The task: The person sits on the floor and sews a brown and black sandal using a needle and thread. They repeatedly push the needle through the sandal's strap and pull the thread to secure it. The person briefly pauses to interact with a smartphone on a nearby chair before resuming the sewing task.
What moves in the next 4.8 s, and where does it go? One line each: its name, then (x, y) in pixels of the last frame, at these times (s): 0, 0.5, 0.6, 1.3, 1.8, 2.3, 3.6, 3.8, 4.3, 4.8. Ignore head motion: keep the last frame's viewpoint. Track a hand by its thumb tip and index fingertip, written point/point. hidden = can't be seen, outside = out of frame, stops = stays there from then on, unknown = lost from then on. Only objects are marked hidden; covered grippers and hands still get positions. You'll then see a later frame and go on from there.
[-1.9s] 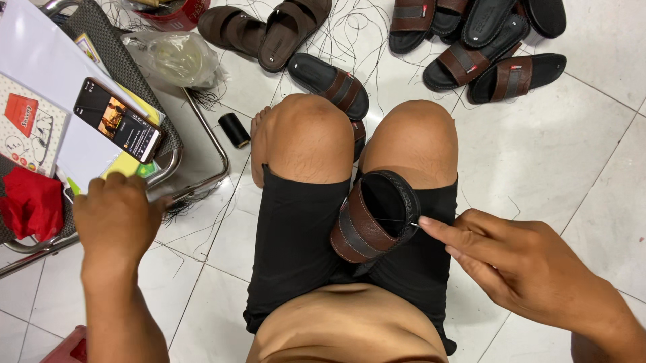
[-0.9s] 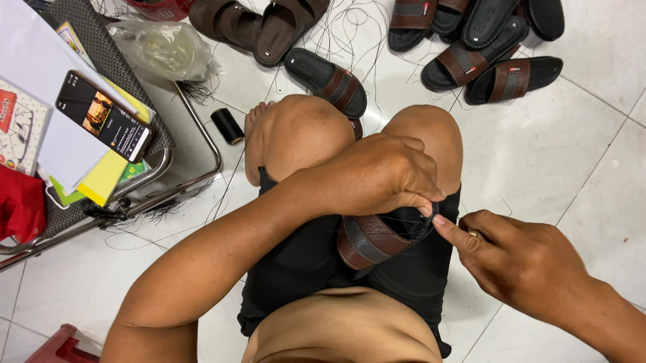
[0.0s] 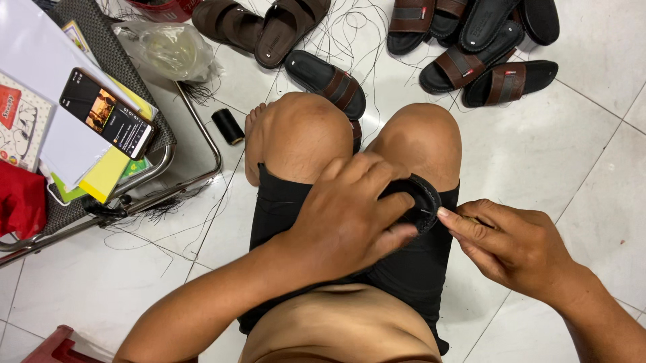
brown and black slide sandal: (396, 214) (398, 209) (398, 208) (395, 211) (391, 217) (387, 226) (384, 222) stops
wooden-handled sewing awl: (469, 221) (470, 224) (467, 224) (472, 225) (473, 250) (496, 257) (546, 205) (553, 197) (469, 230) (464, 217)
black sewing thread strand: hidden hidden hidden (437, 209) (437, 230) (437, 236) (461, 188) (389, 209) (423, 231) (403, 217)
left hand: (414, 229)/(406, 202) (434, 263)/(435, 263) (427, 236)/(429, 233) (421, 236)/(417, 201) (399, 236)/(399, 230) (361, 253)/(365, 251) (284, 157)/(268, 161) (378, 230)/(383, 169) (394, 248)/(405, 209) (408, 233)/(379, 212)
right hand: (464, 228)/(444, 214) (459, 236)/(443, 215) (459, 233)/(440, 215) (471, 242)/(456, 206) (467, 273)/(452, 198) (451, 245)/(456, 236) (640, 146)/(623, 145) (509, 179)/(530, 153) (433, 240)/(431, 239) (433, 222)/(428, 218)

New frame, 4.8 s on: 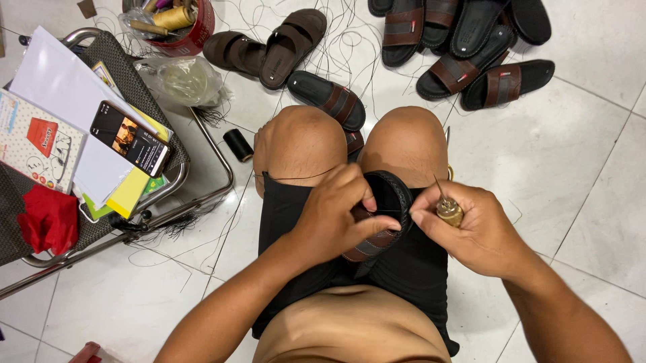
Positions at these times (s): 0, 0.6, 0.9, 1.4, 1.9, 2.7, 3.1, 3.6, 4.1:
brown and black slide sandal: (376, 216) (361, 228) (364, 228) (358, 228) (360, 232) (378, 235) (382, 220) (366, 222) (373, 219)
wooden-handled sewing awl: (448, 209) (404, 256) (416, 250) (431, 269) (425, 265) (436, 255) (448, 252) (442, 259) (438, 260)
black sewing thread strand: (392, 212) (340, 225) (319, 231) (287, 239) (359, 257) hidden hidden hidden (396, 249)
left hand: (397, 226)/(368, 209) (366, 261)/(374, 237) (380, 277)/(378, 243) (157, 227)/(162, 234) (349, 240)/(359, 223) (415, 225)/(404, 222) (392, 253)/(386, 247) (388, 277)/(394, 274) (397, 254)/(386, 241)
right hand: (420, 215)/(415, 212) (377, 245)/(376, 219) (398, 253)/(388, 218) (437, 287)/(415, 255) (428, 277)/(395, 255) (435, 262)/(413, 242) (438, 254)/(424, 243) (439, 260)/(415, 247) (433, 258)/(411, 247)

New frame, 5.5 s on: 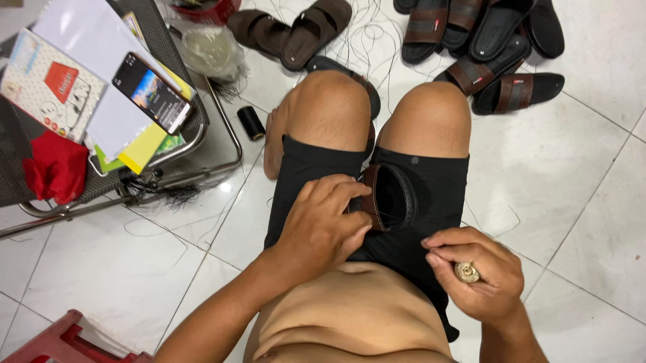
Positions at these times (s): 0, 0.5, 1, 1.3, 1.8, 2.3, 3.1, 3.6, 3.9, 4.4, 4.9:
brown and black slide sandal: (384, 198) (385, 191) (381, 194) (387, 192) (390, 192) (385, 190) (391, 209) (393, 208) (402, 197) (388, 191) (389, 208)
wooden-handled sewing awl: (466, 271) (628, 296) (521, 261) (458, 241) (446, 237) (474, 273) (455, 235) (458, 228) (455, 223) (464, 240) (455, 234)
black sewing thread strand: (414, 235) (495, 241) (442, 224) (415, 220) (405, 225) (403, 222) (398, 216) stops
left hand: (368, 222)/(363, 223) (401, 227)/(396, 213) (320, 184)/(313, 153) (392, 246)/(389, 214) (400, 221)/(393, 209) (396, 265)/(395, 252) (410, 202)/(421, 191) (425, 209)/(429, 196) (425, 210)/(414, 200) (392, 227)/(387, 217) (414, 202)/(422, 190)
right hand: (428, 253)/(434, 251) outside (604, 239)/(600, 242) (429, 235)/(436, 211) (422, 240)/(414, 231) (476, 281)/(437, 244) (455, 250)/(426, 217) (459, 240)/(433, 213) (444, 230)/(433, 212) (474, 258)/(441, 225) (453, 245)/(426, 221)

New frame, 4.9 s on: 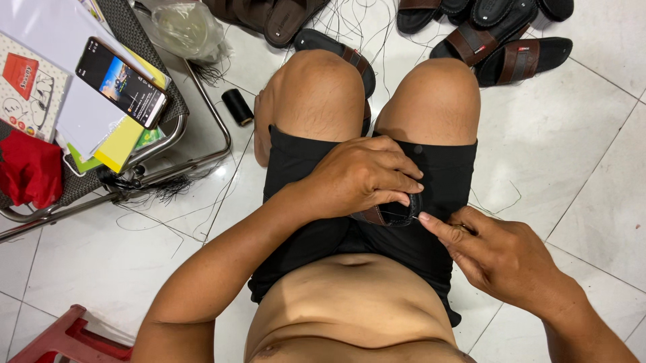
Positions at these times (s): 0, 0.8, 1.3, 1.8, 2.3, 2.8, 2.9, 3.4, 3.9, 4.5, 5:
brown and black slide sandal: (386, 207) (396, 207) (394, 185) (393, 186) (399, 190) (393, 184) (391, 184) (385, 187) stops
wooden-handled sewing awl: (456, 229) (458, 224) (463, 213) (461, 219) (464, 227) (463, 238) (514, 285) (462, 242) (458, 239) (481, 260) (476, 251)
black sewing thread strand: (396, 216) hidden hidden (418, 212) hidden hidden hidden hidden (426, 218) (419, 235) (417, 227)
left hand: (412, 200)/(421, 187) (429, 196)/(431, 185) (413, 224)/(405, 217) (413, 216)/(417, 210) (420, 233)/(415, 208) (424, 231)/(412, 195) (425, 227)/(410, 194) (419, 233)/(402, 197) (404, 231)/(414, 179) (365, 239)/(363, 236) (360, 233)/(357, 231)
right hand: (455, 240)/(426, 217) (455, 228)/(435, 215) (442, 223)/(436, 209) (441, 226)/(435, 211) (459, 237)/(443, 216) (492, 245)/(477, 214) (578, 275)/(530, 285) (455, 241)/(457, 207) (469, 252)/(439, 231) (439, 247)/(445, 246) (439, 229)/(445, 235)

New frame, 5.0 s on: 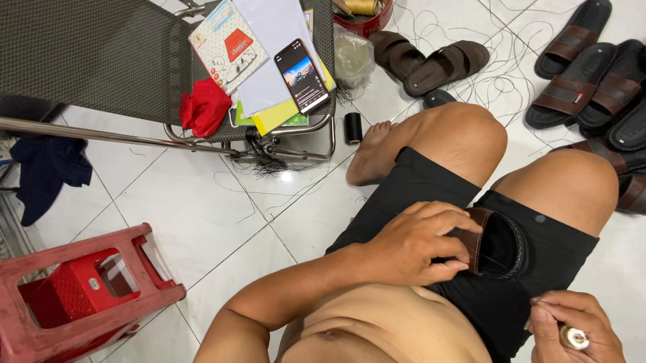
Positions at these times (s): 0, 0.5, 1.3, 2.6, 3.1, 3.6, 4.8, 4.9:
wooden-handled sewing awl: (573, 337) (572, 311) (568, 312) (583, 324) outside hidden (534, 342) (541, 350)
black sewing thread strand: (515, 286) (498, 275) (507, 277) (514, 289) (615, 347) (523, 283) (496, 313) (500, 321)
left hand: (462, 263)/(460, 260) (306, 107)/(290, 79) (297, 117)/(287, 89) (489, 264)/(482, 260) (498, 276)/(498, 262) (425, 189)/(433, 170) (495, 315)/(522, 285) (498, 318)/(514, 294)
right hand: (536, 299)/(541, 308) (549, 294)/(544, 303) (558, 296)/(551, 304) (545, 309)/(547, 306) outside outside (502, 324)/(497, 317) (509, 334)/(502, 322)

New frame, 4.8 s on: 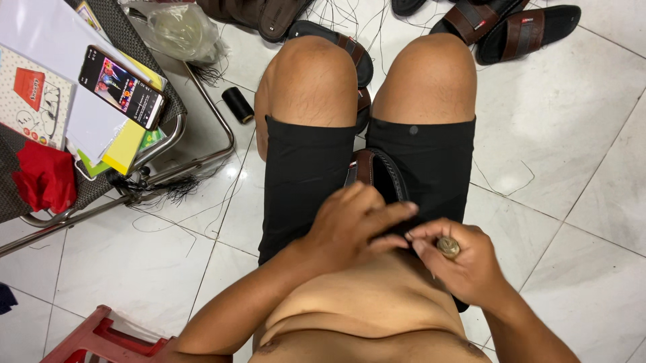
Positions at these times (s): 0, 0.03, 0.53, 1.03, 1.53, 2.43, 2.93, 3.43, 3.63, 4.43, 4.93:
brown and black slide sandal: (376, 179) (375, 180) (373, 186) (384, 202) (397, 198) (386, 183) (377, 181) (376, 183) (379, 184) (430, 176) (442, 194)
wooden-handled sewing awl: (447, 247) (451, 255) (447, 228) (449, 225) (451, 216) (462, 215) (448, 220) (475, 229) (432, 222) (528, 182) (552, 168)
black sewing thread strand: (406, 240) (410, 248) (314, 201) hidden hidden (418, 208) (408, 213) (424, 219) (408, 218) hidden hidden
left hand: (405, 243)/(412, 207) (406, 246)/(408, 218) (198, 177)/(179, 175) (403, 198)/(411, 181) (419, 195)/(423, 178) (403, 205)/(393, 223) (402, 219)/(405, 214) (398, 236)/(395, 202) (401, 224)/(399, 195) (463, 154)/(472, 129) (502, 148)/(508, 125)
right hand: (418, 245)/(412, 240) (422, 254)/(414, 245) (445, 246)/(424, 216) (450, 244)/(418, 213) (451, 231)/(426, 207) (461, 223)/(448, 205) (434, 232)/(429, 212) (473, 246)/(449, 216) (437, 227)/(424, 201) (569, 155)/(537, 176) (598, 141)/(577, 152)

